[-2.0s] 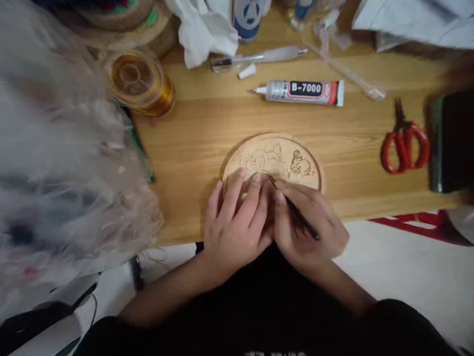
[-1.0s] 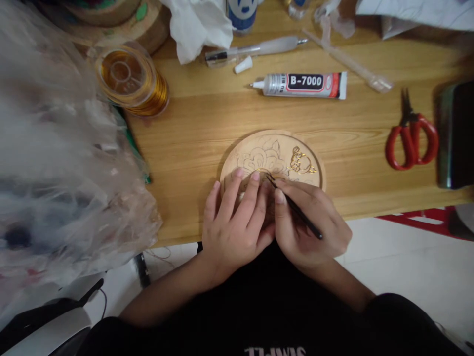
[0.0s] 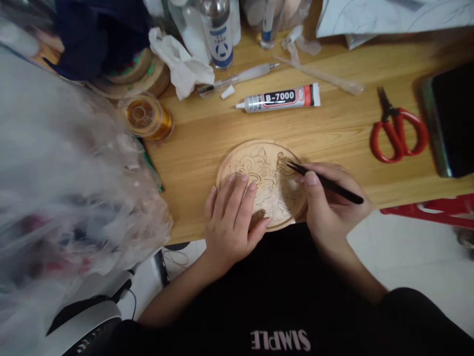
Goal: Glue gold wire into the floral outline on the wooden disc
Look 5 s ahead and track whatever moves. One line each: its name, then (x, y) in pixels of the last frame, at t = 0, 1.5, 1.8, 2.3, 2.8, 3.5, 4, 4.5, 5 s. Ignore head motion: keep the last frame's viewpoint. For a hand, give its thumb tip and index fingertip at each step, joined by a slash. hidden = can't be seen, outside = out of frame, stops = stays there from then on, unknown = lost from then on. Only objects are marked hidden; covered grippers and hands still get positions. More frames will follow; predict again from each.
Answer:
black tweezers: (326, 183) (334, 185) (332, 184) (331, 185) (338, 191) (347, 199) (342, 195) stops
left hand: (266, 215)/(255, 183) (281, 235)/(270, 181) (281, 235)/(267, 183) (274, 236)/(263, 181) (235, 224)/(233, 177) (265, 209)/(256, 178) (265, 210)/(257, 177) (262, 210)/(260, 178) (263, 207)/(257, 178)
right hand: (306, 174)/(306, 167) (315, 178)/(313, 172) (315, 177)/(312, 171) (318, 180)/(310, 173) (328, 187)/(316, 176) (332, 196)/(319, 185) (322, 189)/(317, 184) (320, 188)/(319, 182) (318, 187)/(317, 183)

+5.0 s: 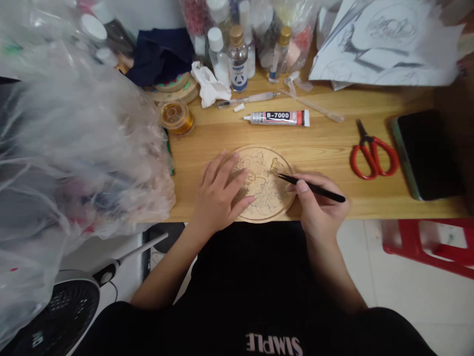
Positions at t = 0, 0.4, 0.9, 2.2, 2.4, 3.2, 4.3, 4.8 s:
left hand: (253, 197)/(251, 173) (247, 194)/(248, 169) (243, 192)/(247, 180) (245, 196)/(243, 181) (244, 196)/(243, 181) (244, 190)/(243, 179) (241, 182)/(242, 178) (238, 184)/(240, 179)

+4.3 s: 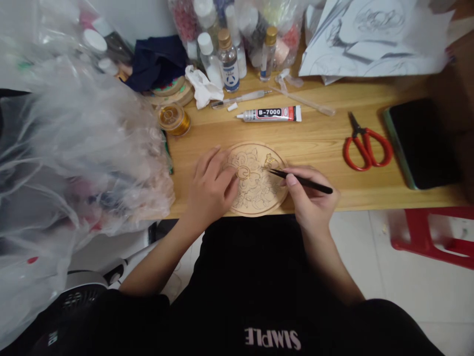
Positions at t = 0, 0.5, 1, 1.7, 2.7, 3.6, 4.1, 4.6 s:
black tweezers: (301, 180) (297, 178) (292, 177) (294, 178) (294, 178) (296, 178) (295, 178) (277, 191)
left hand: (235, 177)/(237, 174) (233, 180)/(235, 175) (230, 179)/(231, 172) stops
right hand: (286, 177)/(285, 171) (284, 176)/(284, 170) (282, 173)/(281, 169) (283, 174)/(283, 169) (282, 174)/(282, 170) (284, 174)/(283, 171) (283, 174)/(283, 171) (266, 189)/(257, 168)

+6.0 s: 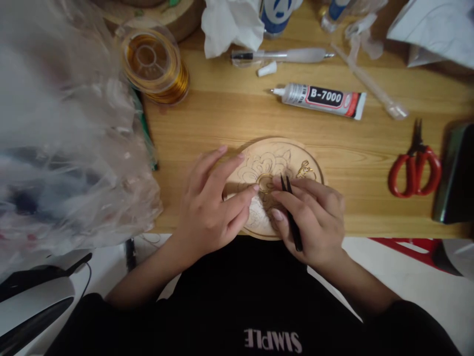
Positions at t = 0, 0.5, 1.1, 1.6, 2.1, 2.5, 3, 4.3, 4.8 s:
black tweezers: (292, 215) (301, 206) (329, 198) (410, 278) hidden hidden hidden (268, 347) (286, 328)
left hand: (244, 198)/(256, 191) (243, 196)/(258, 192) (253, 190)/(261, 186) (311, 268)/(317, 282) (336, 355)/outside outside outside (172, 218)/(176, 219) (180, 208)/(182, 206)
right hand: (275, 207)/(273, 195) (283, 200)/(275, 190) (312, 197)/(303, 185) (369, 266)/(378, 248) outside unknown

